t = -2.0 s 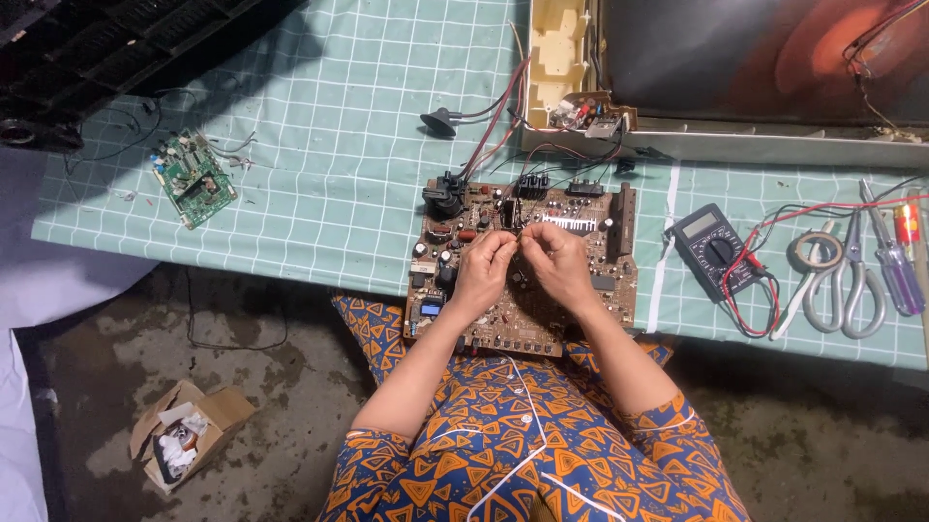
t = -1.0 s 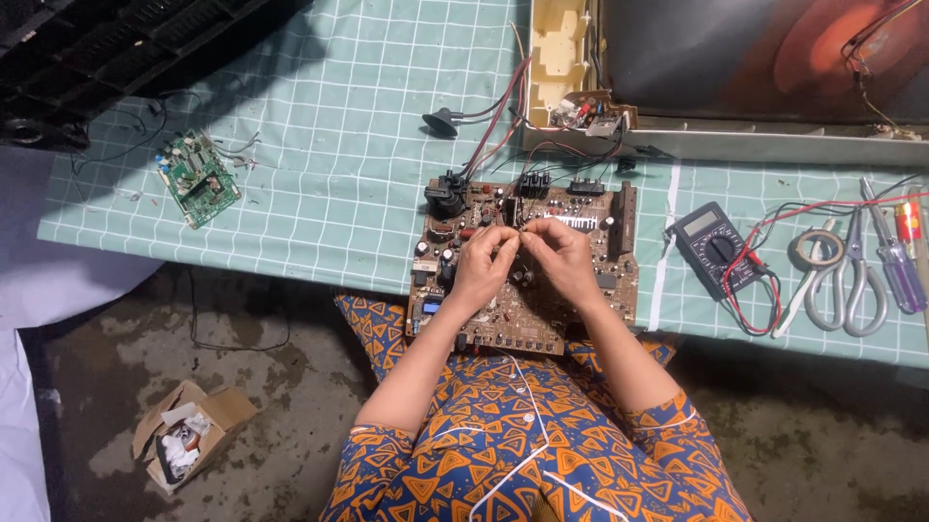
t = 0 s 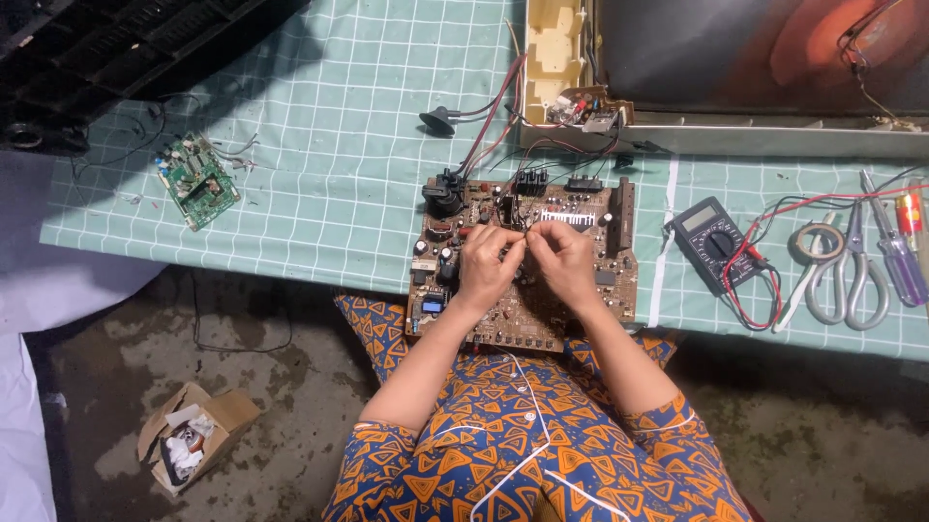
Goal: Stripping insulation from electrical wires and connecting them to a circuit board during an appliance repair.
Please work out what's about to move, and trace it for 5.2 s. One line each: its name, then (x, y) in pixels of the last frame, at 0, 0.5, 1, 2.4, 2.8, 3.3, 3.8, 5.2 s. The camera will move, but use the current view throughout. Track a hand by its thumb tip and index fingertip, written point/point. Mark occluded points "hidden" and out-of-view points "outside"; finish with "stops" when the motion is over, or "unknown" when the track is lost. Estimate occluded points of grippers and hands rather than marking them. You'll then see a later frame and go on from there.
grey-handled scissors: (851, 270) (851, 270) (851, 270) (851, 270) (851, 270) (844, 267) (893, 309) (546, 271)
thin black wire: (525, 232) (525, 228) (530, 228) (533, 234) (514, 229) (512, 225) (512, 229) (503, 232)
right hand: (528, 235)/(527, 236) (530, 232)/(530, 228) (544, 224)/(544, 220) (556, 230)/(557, 228) (840, 237)/(844, 236) (827, 290)/(858, 285) (867, 300)/(927, 303) (528, 297)/(553, 242)

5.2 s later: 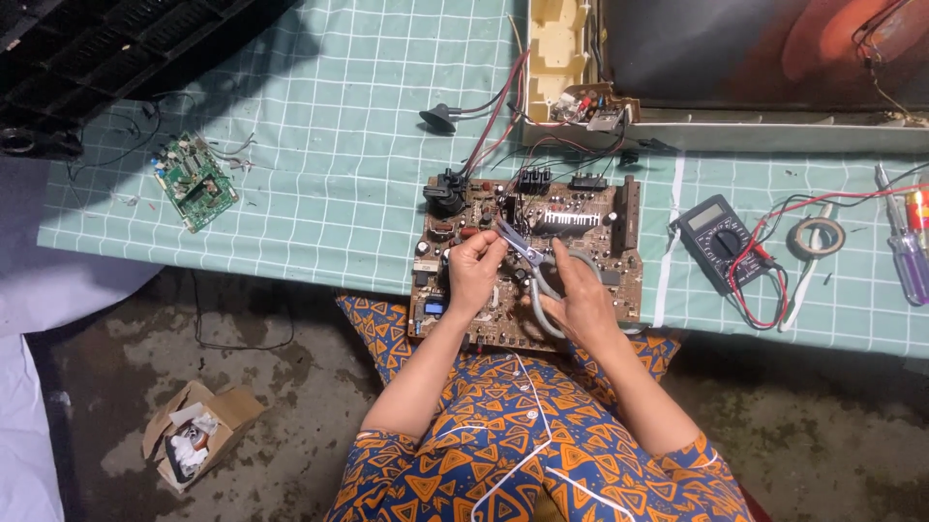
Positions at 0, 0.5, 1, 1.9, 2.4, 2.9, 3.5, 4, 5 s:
grey-handled scissors: (544, 271) (544, 272) (547, 268) (548, 270) (761, 257) (846, 278) stops
thin black wire: (501, 232) (502, 233) (505, 232) (509, 233) (514, 232) (509, 231) (512, 232) (522, 238) (523, 234)
right hand: (526, 297)/(552, 241) (531, 292)/(551, 240) (537, 287)/(554, 242) (544, 292)/(556, 248) (715, 269)/(780, 242) (823, 293)/(871, 282) (665, 233)/(662, 227) (528, 245)/(524, 240) (528, 241)/(525, 235)

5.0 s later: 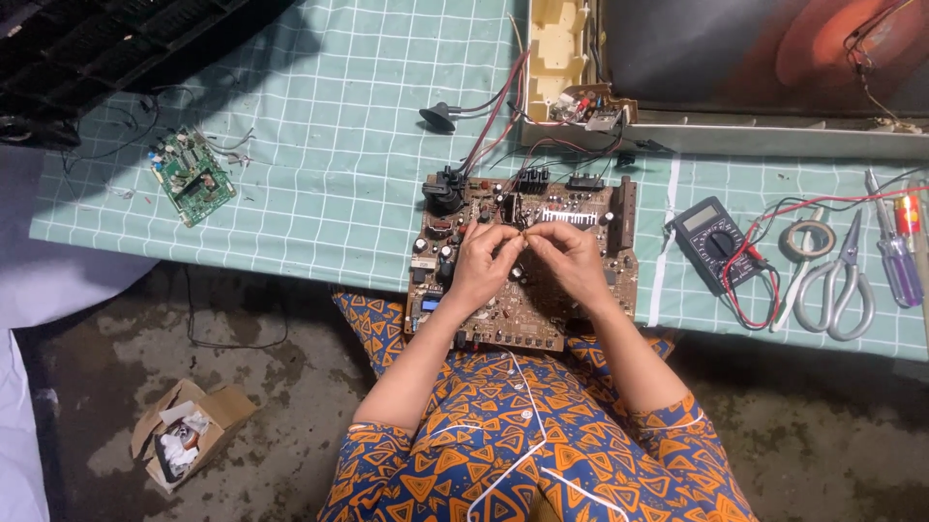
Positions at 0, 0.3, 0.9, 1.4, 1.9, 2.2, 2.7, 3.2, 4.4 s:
left hand: (518, 239)/(520, 241) (513, 233)/(521, 233) (509, 231)/(514, 232) (507, 222)/(509, 221) (496, 205)/(503, 210) (522, 232)/(522, 227) (527, 240)/(528, 233) stops

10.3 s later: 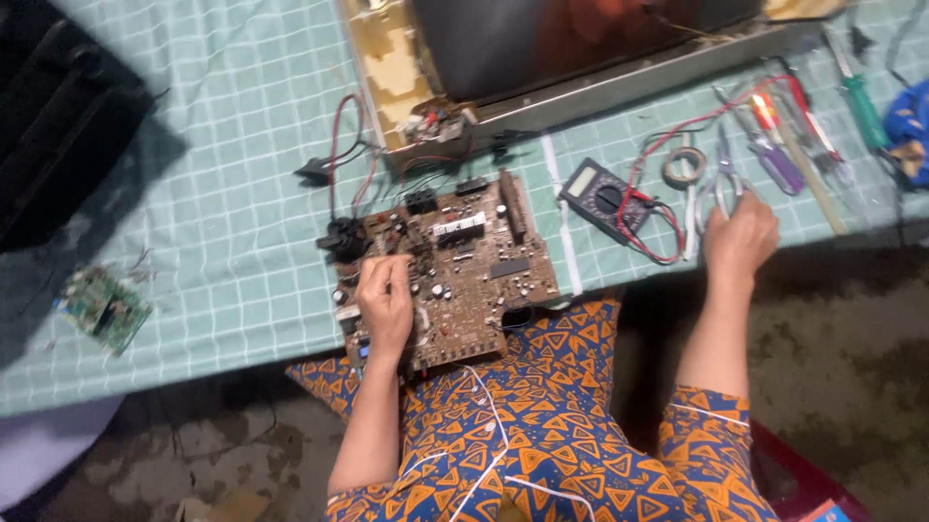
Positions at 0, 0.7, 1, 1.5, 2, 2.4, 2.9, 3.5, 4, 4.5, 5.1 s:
grey-handled scissors: (724, 186) (687, 233) (475, 275) (469, 263) stops
left hand: (403, 262)/(408, 259) (401, 269)/(395, 258) (399, 265)/(390, 251) (392, 262)/(384, 248) (396, 260)/(387, 246) (397, 259)/(386, 245) (397, 259)/(385, 245) (398, 258)/(382, 246) stops
right hand: (723, 211)/(742, 187) (684, 224)/(706, 183) (481, 314)/(471, 235) (482, 286)/(463, 233) (486, 281)/(469, 231) (486, 280)/(470, 233) (485, 279)/(470, 235) (476, 301)/(462, 233) (487, 283)/(468, 233) (490, 279)/(473, 236) (482, 294)/(473, 231)

